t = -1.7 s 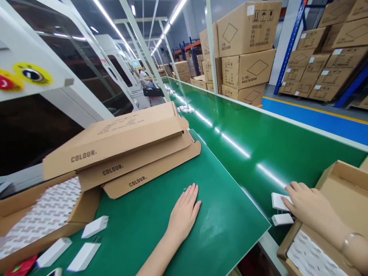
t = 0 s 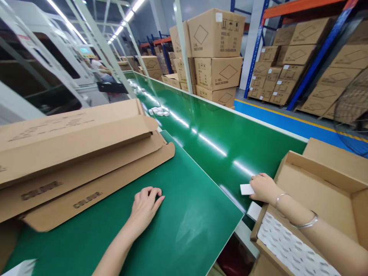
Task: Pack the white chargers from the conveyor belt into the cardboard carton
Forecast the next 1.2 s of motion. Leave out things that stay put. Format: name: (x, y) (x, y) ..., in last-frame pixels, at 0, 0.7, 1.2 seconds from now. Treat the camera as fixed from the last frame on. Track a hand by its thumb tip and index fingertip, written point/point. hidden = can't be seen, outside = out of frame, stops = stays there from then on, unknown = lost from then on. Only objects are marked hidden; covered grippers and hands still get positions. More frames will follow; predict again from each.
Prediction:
pair of white chargers: (248, 189) (252, 192) (269, 225)
left hand: (162, 195)/(161, 197) (159, 198)/(162, 198) (223, 211)/(219, 225)
right hand: (250, 194)/(254, 189) (253, 197)/(255, 192) (264, 232)/(257, 219)

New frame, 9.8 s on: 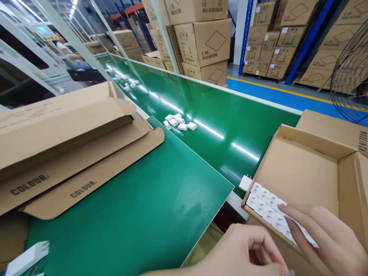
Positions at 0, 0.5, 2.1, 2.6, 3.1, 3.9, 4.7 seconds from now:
white charger: (246, 183) (243, 181) (283, 221) hidden hidden hidden hidden
pair of white chargers: hidden hidden hidden (205, 136) (208, 137) (181, 122) (182, 123)
pair of white chargers: hidden hidden (215, 134) (215, 134) (215, 134) (203, 126) (216, 113)
left hand: outside (231, 229)/(233, 236) (276, 243)/(273, 208) (222, 160)/(225, 158) (202, 145)/(208, 140) (188, 125)/(182, 122) (190, 125)/(187, 124)
right hand: (288, 220)/(278, 209) (239, 183)/(243, 178) (289, 230)/(281, 208) unknown

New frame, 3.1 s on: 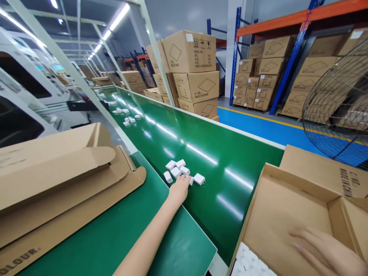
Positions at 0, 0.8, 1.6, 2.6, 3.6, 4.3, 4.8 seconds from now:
pair of white chargers: (189, 179) (160, 165) (161, 166) (210, 173) outside hidden hidden
pair of white chargers: (199, 179) (184, 168) (198, 153) hidden hidden (279, 265) hidden
white charger: hidden hidden hidden (188, 200) (188, 200) (188, 200) (206, 217)
left hand: (183, 186)/(191, 179) (169, 166)/(163, 162) (171, 165)/(169, 163) (213, 185)/(215, 175) outside (259, 250)/(265, 248) (202, 222)/(209, 220)
right hand: (293, 242)/(286, 232) (188, 172)/(190, 171) (203, 156)/(204, 153) unknown

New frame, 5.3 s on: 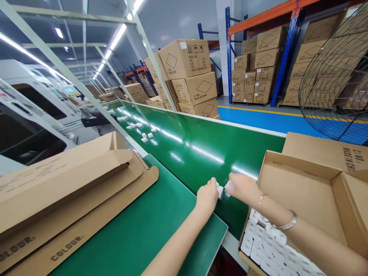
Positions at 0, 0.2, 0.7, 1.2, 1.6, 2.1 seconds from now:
white charger: (246, 190) (268, 191) (284, 203) (308, 240) (321, 246) (268, 203)
white charger: (219, 190) (221, 189) (227, 187) (242, 194) (247, 188) (234, 200)
left hand: (212, 189)/(214, 186) (222, 190)/(225, 190) (232, 195)/(235, 191) (235, 201)/(233, 189) (244, 193)/(242, 191) (232, 208)/(231, 201)

